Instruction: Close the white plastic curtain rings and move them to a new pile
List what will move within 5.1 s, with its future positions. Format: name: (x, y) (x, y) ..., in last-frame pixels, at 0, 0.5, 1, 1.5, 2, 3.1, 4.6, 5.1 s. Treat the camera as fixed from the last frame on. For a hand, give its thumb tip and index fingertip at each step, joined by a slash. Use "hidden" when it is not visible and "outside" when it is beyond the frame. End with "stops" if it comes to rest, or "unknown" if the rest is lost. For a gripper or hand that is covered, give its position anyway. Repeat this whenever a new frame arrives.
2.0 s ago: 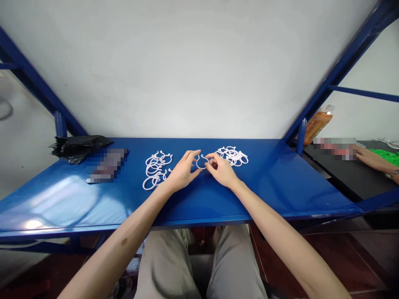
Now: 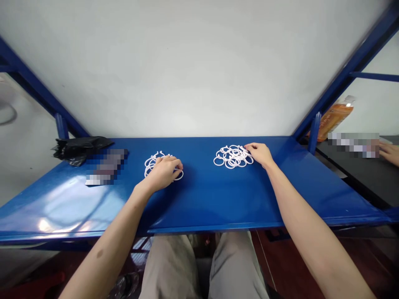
white plastic curtain ring: (178, 174) (192, 166) (198, 169) (203, 167) (200, 171) (228, 153) hidden hidden
white plastic curtain ring: hidden hidden hidden hidden hidden (181, 177) (198, 171) (199, 171)
left hand: (179, 169)/(180, 172) (191, 162)/(190, 161) (199, 165)/(198, 161) (198, 166)/(199, 164) (198, 165)/(199, 166) (178, 174)/(187, 171) (199, 165)/(198, 167) (198, 168)/(198, 170)
right hand: (248, 147)/(244, 147) (250, 145)/(248, 143) (200, 169)/(197, 164) (205, 167)/(200, 161) (202, 168)/(201, 167) (228, 153)/(226, 154) (205, 171)/(201, 171) (205, 171)/(198, 172)

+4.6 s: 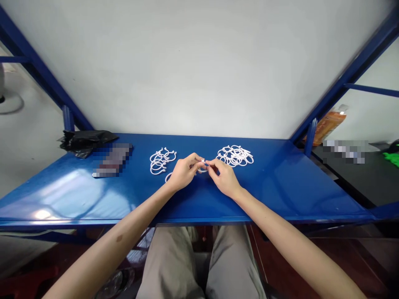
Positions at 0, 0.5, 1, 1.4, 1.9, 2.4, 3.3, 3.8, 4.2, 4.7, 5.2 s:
white plastic curtain ring: (202, 167) (203, 167) (232, 151) hidden hidden hidden hidden hidden hidden hidden hidden
white plastic curtain ring: (169, 177) (169, 177) (169, 177) (179, 172) (185, 172) (200, 164) (235, 148) hidden hidden hidden hidden
white plastic curtain ring: hidden hidden hidden hidden hidden hidden hidden (193, 159) (199, 160) (201, 164) (203, 165)
left hand: (204, 161)/(202, 163) (202, 164)/(202, 167) (177, 168)/(187, 163) (183, 169)/(187, 168) (182, 166)/(192, 165) (200, 161)/(198, 159) (184, 157)/(180, 153) (189, 163)/(196, 157) (196, 160)/(201, 160) (200, 158)/(201, 158) (202, 161)/(202, 161)
right hand: (208, 167)/(205, 167) (208, 167)/(201, 168) (233, 148)/(230, 146) (235, 148)/(231, 146) (230, 152)/(225, 151) (204, 168)/(203, 163) (234, 146)/(232, 145) (232, 148)/(230, 148) (217, 157)/(214, 154) (205, 165)/(204, 161) (207, 164)/(204, 165)

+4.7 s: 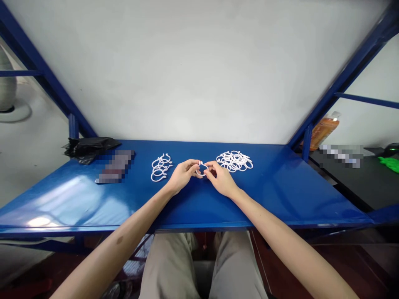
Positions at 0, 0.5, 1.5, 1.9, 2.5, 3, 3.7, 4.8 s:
white plastic curtain ring: (201, 169) (204, 171) (239, 156) hidden hidden hidden hidden hidden
white plastic curtain ring: hidden hidden hidden hidden (192, 172) (192, 167) (193, 167) (201, 174)
left hand: (201, 164)/(201, 163) (203, 166)/(203, 167) (174, 165)/(175, 163) (186, 160)/(191, 159) (196, 174)/(198, 169) (190, 166)/(196, 165) (194, 167)/(198, 164) (204, 169)/(201, 170)
right hand: (205, 171)/(204, 167) (207, 169)/(205, 170) (243, 153)/(239, 152) (235, 156)/(233, 157) (249, 158)/(246, 158) (247, 165)/(245, 165) (248, 164)/(245, 163) (204, 173)/(200, 174)

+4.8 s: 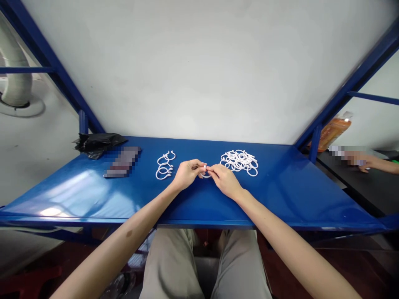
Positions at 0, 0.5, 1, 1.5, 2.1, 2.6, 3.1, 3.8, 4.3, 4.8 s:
white plastic curtain ring: (205, 172) (247, 160) hidden hidden hidden hidden hidden hidden hidden hidden
white plastic curtain ring: (163, 161) (175, 161) (186, 161) (194, 161) (203, 162) (205, 165) (204, 172) (233, 162) hidden hidden
white plastic curtain ring: (170, 155) (170, 155) (190, 157) (196, 151) (200, 157) (199, 159) (199, 162) (200, 165) (199, 167) (211, 172)
left hand: (208, 167)/(205, 168) (178, 160)/(174, 158) (188, 162)/(188, 164) (194, 158)/(192, 159) (204, 167)/(204, 168) (201, 165)/(205, 155) (200, 172)/(206, 160) (198, 169)/(197, 169) (201, 169)/(196, 167) (211, 174)/(207, 167)
right hand: (208, 172)/(204, 172) (246, 160)/(243, 158) (245, 165)/(242, 166) (252, 161)/(246, 159) (204, 163)/(205, 164) (209, 166)/(207, 162) (207, 171)/(203, 174) (233, 164)/(228, 162) (236, 163)/(230, 161) (215, 171)/(213, 169)

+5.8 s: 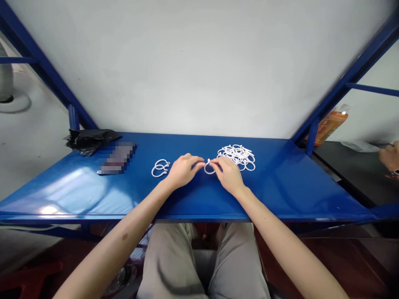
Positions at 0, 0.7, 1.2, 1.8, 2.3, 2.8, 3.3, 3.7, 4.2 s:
white plastic curtain ring: (209, 167) (214, 160) (214, 160) (214, 160) (214, 160) (214, 160) (214, 160) (214, 160) hidden
white plastic curtain ring: (161, 164) (171, 165) (180, 164) (202, 168) (205, 168) (205, 167) (205, 166) (205, 170) (217, 159)
left hand: (201, 162)/(203, 163) (169, 159)/(173, 158) (178, 163)/(183, 160) (198, 164)/(193, 168) (202, 165)/(201, 167) (204, 164)/(202, 167) (201, 162)/(200, 165) (197, 167)/(201, 170) (193, 159)/(195, 156)
right hand: (213, 163)/(211, 165) (226, 151)/(223, 154) (220, 156)/(218, 158) (203, 169)/(203, 165) (207, 166)/(206, 167) (207, 165)/(206, 168) (207, 164)/(206, 166) (206, 169)/(203, 172) (219, 157)/(216, 157)

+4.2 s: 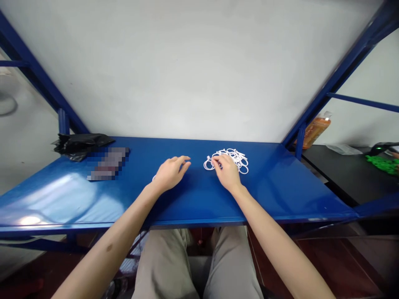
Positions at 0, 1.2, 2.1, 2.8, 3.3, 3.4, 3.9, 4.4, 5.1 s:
white plastic curtain ring: hidden (193, 161) (197, 169) (207, 159) hidden hidden hidden hidden hidden
left hand: (187, 164)/(189, 160) (190, 161)/(186, 166) (195, 163)/(196, 167) (197, 166)/(197, 165) (194, 169)/(196, 166) stops
right hand: (213, 161)/(210, 161) (199, 167)/(198, 164) (201, 167)/(197, 169) (210, 155)/(206, 155) (223, 148)/(221, 150) (221, 147)/(220, 149) (198, 171)/(198, 173) (203, 168)/(201, 170) (227, 151)/(226, 157)

